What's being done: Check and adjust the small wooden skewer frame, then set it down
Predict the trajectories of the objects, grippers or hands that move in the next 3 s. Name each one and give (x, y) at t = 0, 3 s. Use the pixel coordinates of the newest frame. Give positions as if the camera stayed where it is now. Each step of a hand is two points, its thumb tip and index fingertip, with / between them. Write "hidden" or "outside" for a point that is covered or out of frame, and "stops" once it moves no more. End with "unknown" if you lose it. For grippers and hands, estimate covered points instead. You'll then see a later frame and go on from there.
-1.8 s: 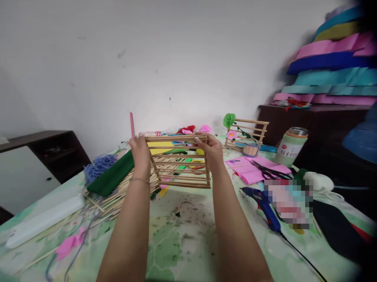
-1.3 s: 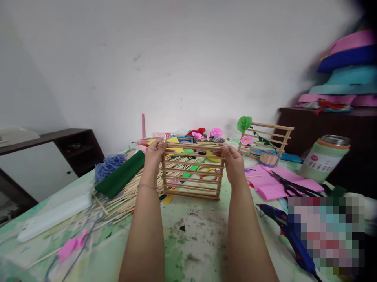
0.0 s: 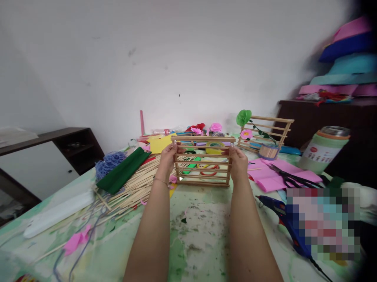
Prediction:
left hand: (178, 143)/(180, 144) (172, 150)/(182, 155)
right hand: (231, 146)/(226, 148) (240, 154)/(227, 162)

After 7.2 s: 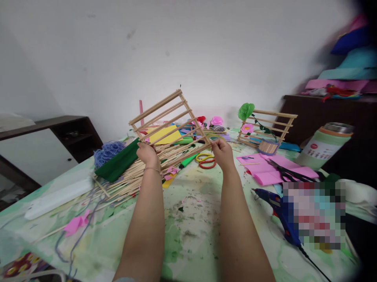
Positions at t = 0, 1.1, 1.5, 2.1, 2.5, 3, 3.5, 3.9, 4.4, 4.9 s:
wooden skewer frame: (171, 132) (166, 133) (169, 138) (168, 140) (174, 138) (176, 138) (180, 140) (178, 144) (177, 144) (171, 144)
right hand: (210, 140)/(213, 148) (202, 145)/(203, 146) (204, 148)/(204, 153) (202, 151)/(204, 152) (204, 159)/(202, 159) (202, 160)/(202, 160) (203, 166)/(203, 168) (203, 167)/(202, 171) (207, 165)/(206, 165) (211, 151)/(209, 151)

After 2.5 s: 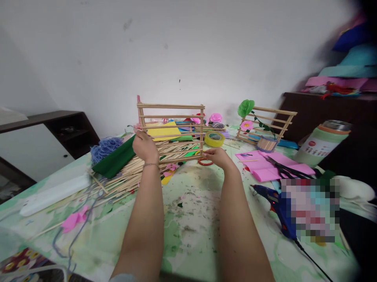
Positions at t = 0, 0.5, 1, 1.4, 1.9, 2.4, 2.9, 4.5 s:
wooden skewer frame: (173, 134) (175, 134) (180, 136) (177, 140) (176, 141) (171, 141) hidden (163, 125)
left hand: (135, 129)/(149, 135) (138, 129)/(152, 134) (143, 127)/(154, 134) (143, 130)/(151, 137) (143, 133)/(153, 140) (136, 139)/(150, 144) unknown
right hand: (203, 155)/(201, 156) (202, 156)/(201, 156) (203, 163)/(202, 165) (202, 164)/(202, 167) (206, 161)/(205, 162) (211, 148)/(209, 148) (210, 145)/(209, 145) (224, 132)/(224, 140)

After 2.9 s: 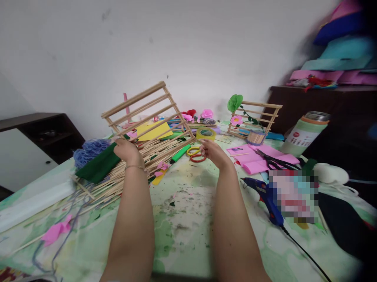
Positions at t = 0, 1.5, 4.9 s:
wooden skewer frame: hidden (151, 123) (154, 116)
right hand: (199, 142)/(199, 142) (213, 128)/(213, 135) (195, 164)/(197, 164)

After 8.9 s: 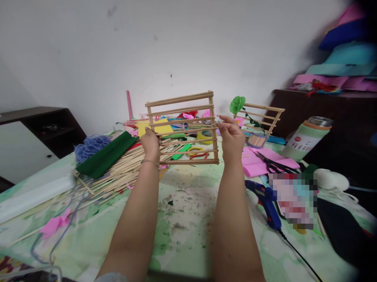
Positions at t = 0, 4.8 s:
right hand: (219, 122)/(216, 125) (235, 118)/(203, 122)

